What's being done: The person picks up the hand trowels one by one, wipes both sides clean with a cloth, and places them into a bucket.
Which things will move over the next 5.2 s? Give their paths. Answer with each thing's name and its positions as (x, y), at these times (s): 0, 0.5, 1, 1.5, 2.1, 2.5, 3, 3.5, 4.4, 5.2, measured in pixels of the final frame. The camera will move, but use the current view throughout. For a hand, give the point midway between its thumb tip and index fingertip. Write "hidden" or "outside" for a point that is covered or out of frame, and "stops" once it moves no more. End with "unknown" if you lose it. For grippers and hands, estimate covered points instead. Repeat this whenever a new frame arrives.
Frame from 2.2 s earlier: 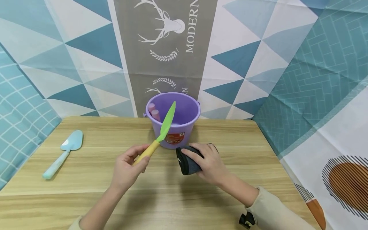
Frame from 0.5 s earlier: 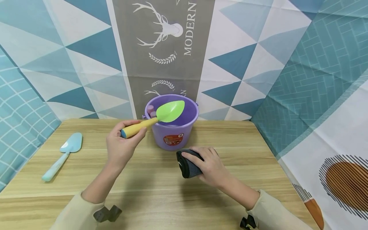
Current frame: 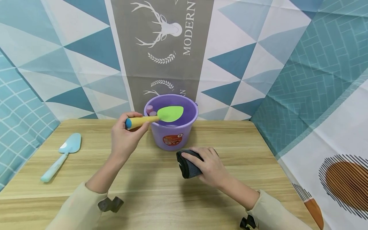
left hand: (141, 120) (146, 113) (148, 111) (151, 109) (154, 110) (155, 112) (156, 109) (156, 111) (157, 114) (158, 116)

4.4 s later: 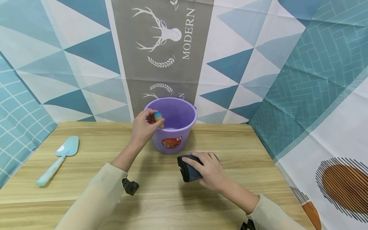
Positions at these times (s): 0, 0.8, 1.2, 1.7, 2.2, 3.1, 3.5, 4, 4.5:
left hand: (157, 117) (157, 119) (154, 118) (152, 118) (148, 117) (126, 125) (110, 129) (90, 138) (72, 149)

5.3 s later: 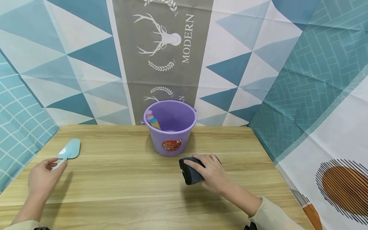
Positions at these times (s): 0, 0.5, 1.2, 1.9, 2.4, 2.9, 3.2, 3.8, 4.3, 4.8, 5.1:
light blue trowel: (63, 161) (63, 161) (64, 161) (64, 161) (64, 161) (65, 160) (68, 158) (81, 155) (95, 156) (109, 161) (121, 166)
left hand: (55, 162) (44, 167) (48, 171) (49, 171) (52, 167) (52, 167) (54, 165) (68, 162) (81, 162) (94, 168) (104, 173)

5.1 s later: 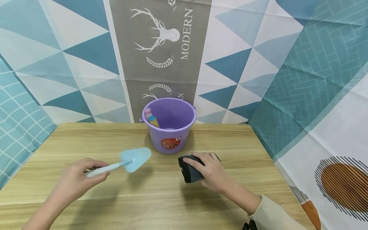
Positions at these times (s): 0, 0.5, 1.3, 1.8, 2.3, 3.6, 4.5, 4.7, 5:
light blue trowel: (119, 165) (134, 170) (149, 175) (155, 176) (162, 173) (162, 168) (155, 166) (160, 167) (160, 165)
dark grey folded cloth: (197, 167) (195, 166) (192, 166) (188, 165) (188, 164) (191, 159) (196, 159) (189, 161) (191, 160)
left hand: (102, 172) (117, 177) (133, 182) (140, 181) (148, 179) (146, 176) (140, 174) (145, 173) (146, 172)
right hand: (187, 167) (185, 166) (181, 166) (174, 167) (169, 168) (170, 157) (175, 157) (168, 160) (168, 160)

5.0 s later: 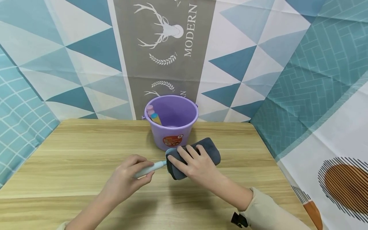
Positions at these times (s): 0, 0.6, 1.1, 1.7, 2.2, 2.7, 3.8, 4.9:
light blue trowel: (163, 164) (157, 160) (159, 159) (159, 159) (156, 159) (159, 159) (154, 161) (165, 166)
dark grey folded cloth: (193, 158) (203, 155) (193, 162) (196, 159) (200, 155) (191, 163) (202, 153) (196, 156)
left hand: (148, 170) (142, 167) (144, 167) (144, 167) (141, 167) (144, 166) (139, 168) (151, 173)
right hand: (171, 158) (181, 153) (171, 162) (173, 159) (179, 154) (168, 165) (183, 152) (176, 154)

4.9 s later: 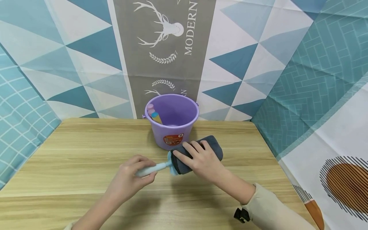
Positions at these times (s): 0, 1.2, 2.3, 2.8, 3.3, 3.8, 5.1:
light blue trowel: (166, 165) (155, 158) (164, 156) (164, 149) (163, 151) (166, 150) (168, 153)
dark grey folded cloth: (197, 155) (201, 147) (200, 150) (190, 156) (197, 144) (193, 150) (195, 151)
left hand: (151, 172) (138, 167) (151, 164) (153, 159) (150, 161) (154, 160) (156, 163)
right hand: (176, 154) (194, 147) (190, 139) (180, 146) (190, 133) (185, 139) (187, 141)

